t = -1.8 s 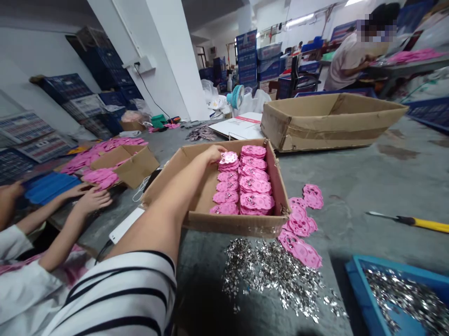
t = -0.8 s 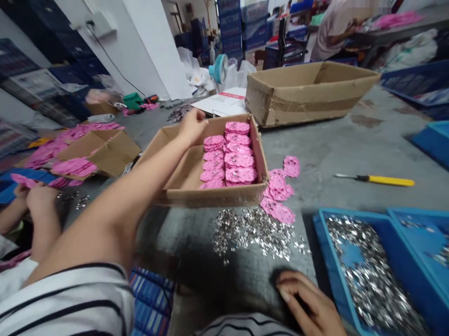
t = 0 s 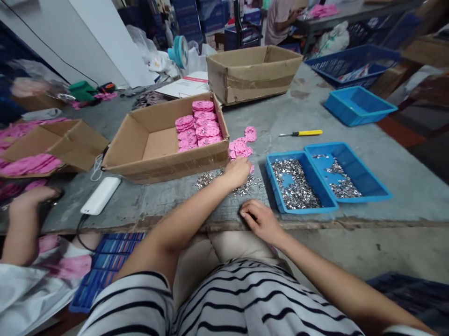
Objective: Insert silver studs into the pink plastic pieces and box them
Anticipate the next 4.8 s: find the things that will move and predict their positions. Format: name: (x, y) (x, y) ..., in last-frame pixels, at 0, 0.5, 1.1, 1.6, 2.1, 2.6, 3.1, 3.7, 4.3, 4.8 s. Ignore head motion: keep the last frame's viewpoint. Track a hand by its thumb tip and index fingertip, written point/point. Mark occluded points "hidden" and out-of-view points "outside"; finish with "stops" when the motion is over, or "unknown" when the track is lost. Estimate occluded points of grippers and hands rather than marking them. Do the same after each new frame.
pink plastic piece: (250, 168) (251, 166) (252, 165) (253, 163) (253, 179) (239, 205) (228, 201) stops
left hand: (245, 169)/(249, 170) (247, 168)/(248, 169) (247, 166)/(250, 167) (248, 166)/(255, 165) (248, 189)/(260, 165) (243, 211)/(239, 202) (234, 202)/(230, 197) (233, 203)/(230, 198) (233, 203)/(230, 199) (240, 210)/(230, 203)
right hand: (242, 211)/(242, 217) (241, 211)/(241, 217) (241, 211)/(242, 217) (241, 211)/(242, 217) (253, 197)/(250, 195) (247, 202)/(249, 203) (268, 188)/(265, 183) (269, 185)/(266, 185) (266, 185)/(261, 184) (238, 207)/(245, 208)

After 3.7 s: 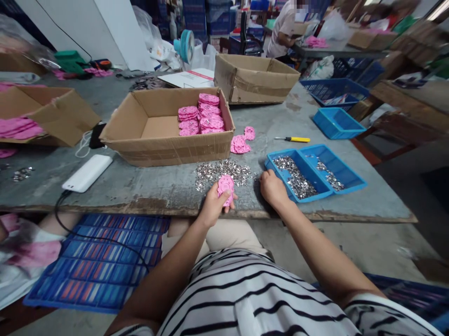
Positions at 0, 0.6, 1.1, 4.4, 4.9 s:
left hand: (234, 190)/(228, 187) (233, 189)/(228, 188) (239, 196)/(229, 191) (206, 203)/(226, 182) unknown
right hand: (262, 180)/(259, 181) (260, 180)/(256, 179) (237, 194)/(242, 196) (227, 197)/(230, 205) (227, 197)/(231, 205)

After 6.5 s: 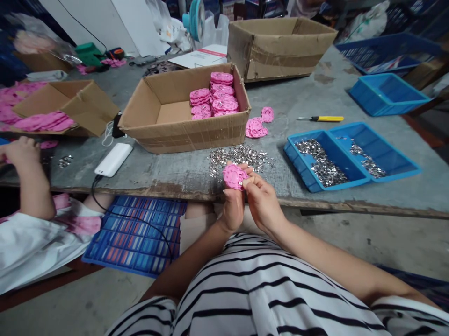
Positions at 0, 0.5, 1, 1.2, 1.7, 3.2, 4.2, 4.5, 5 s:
pink plastic piece: (235, 176) (236, 177) (236, 174) (228, 175) (225, 186) (226, 192) (221, 187) (233, 187) (237, 190)
left hand: (222, 190)/(245, 164) (221, 190)/(243, 162) (231, 178)/(238, 158) (228, 177)/(230, 157) (239, 185)/(234, 178) (239, 201)/(226, 184) (232, 193)/(219, 177) (240, 193)/(233, 177) (243, 192)/(243, 181)
right hand: (242, 182)/(249, 193) (242, 181)/(249, 192) (242, 179)/(246, 188) (246, 176)/(249, 184) (238, 182)/(243, 188) (235, 189)/(240, 195) (317, 157)/(319, 155) (298, 166)/(299, 169) (302, 162)/(298, 159)

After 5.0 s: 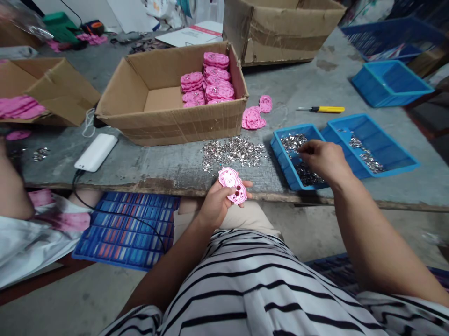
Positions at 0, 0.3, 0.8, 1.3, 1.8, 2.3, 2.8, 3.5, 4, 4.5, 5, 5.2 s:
pink plastic piece: (232, 186) (231, 185) (231, 186) (221, 181) (219, 181) (225, 183) (231, 186) stops
left hand: (239, 188)/(238, 176) (238, 189)/(238, 175) (248, 185)/(239, 176) (242, 184)/(228, 175) (239, 183)/(226, 172) (229, 181)/(223, 166) (223, 177)/(226, 169) (226, 177)/(228, 170) (226, 177)/(229, 172) (227, 178)/(230, 175) (230, 178)/(230, 175) (231, 179)/(230, 175)
right hand: (301, 155)/(296, 153) (298, 150)/(301, 147) (243, 187)/(245, 187) (239, 184)/(238, 183) (236, 181)/(241, 187) (236, 180)/(241, 187) (236, 188)/(241, 196) (237, 189)/(241, 194) (293, 142)/(293, 138) (298, 155)/(297, 154) (304, 155)/(304, 155) (309, 146)/(308, 147)

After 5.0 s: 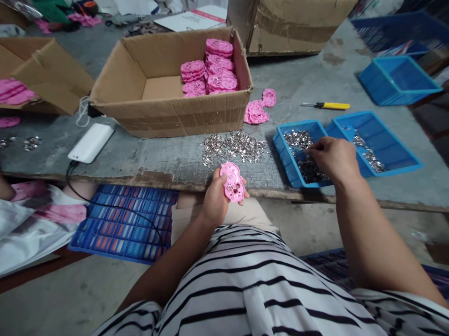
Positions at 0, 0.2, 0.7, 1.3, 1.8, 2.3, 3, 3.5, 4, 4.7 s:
pink plastic piece: (232, 182) (232, 182) (229, 174) (225, 175) (223, 175) (224, 176) (225, 176) (226, 176) (229, 176) (234, 177)
blue tray with few silver studs: (372, 144) (372, 144) (372, 144) (372, 144) (372, 144) (372, 144) (372, 144) (367, 144) (347, 145) (353, 149)
left hand: (231, 173)/(232, 170) (232, 175)/(232, 171) (246, 180)/(233, 169) (241, 180)/(230, 173) (208, 178)/(221, 155) (208, 181)/(220, 153) (209, 179)/(226, 156) (240, 180)/(227, 167) (242, 181)/(232, 168) (246, 183)/(238, 170)
right hand: (307, 152)/(307, 152) (313, 143)/(312, 145) (245, 175)/(252, 182) (239, 176)/(244, 178) (236, 177)/(243, 183) (231, 177)/(239, 184) (233, 178)/(238, 179) (348, 137)/(357, 144) (334, 146)/(328, 144) (328, 147)/(322, 150)

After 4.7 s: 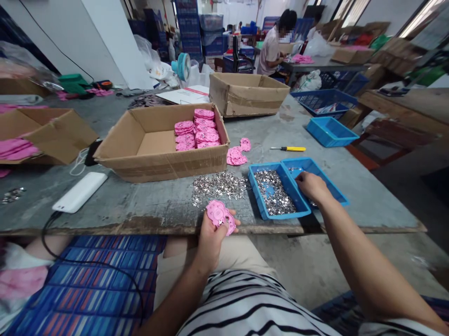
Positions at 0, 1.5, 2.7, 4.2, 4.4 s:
pink plastic piece: (220, 216) (211, 216) (219, 212) stops
left hand: (231, 221)/(224, 208) (223, 216)/(211, 208) (225, 214)/(223, 201) stops
right hand: (296, 181)/(293, 183) (222, 212)/(226, 218) (218, 210)/(226, 219) (220, 209)/(229, 216) (220, 209)/(229, 215)

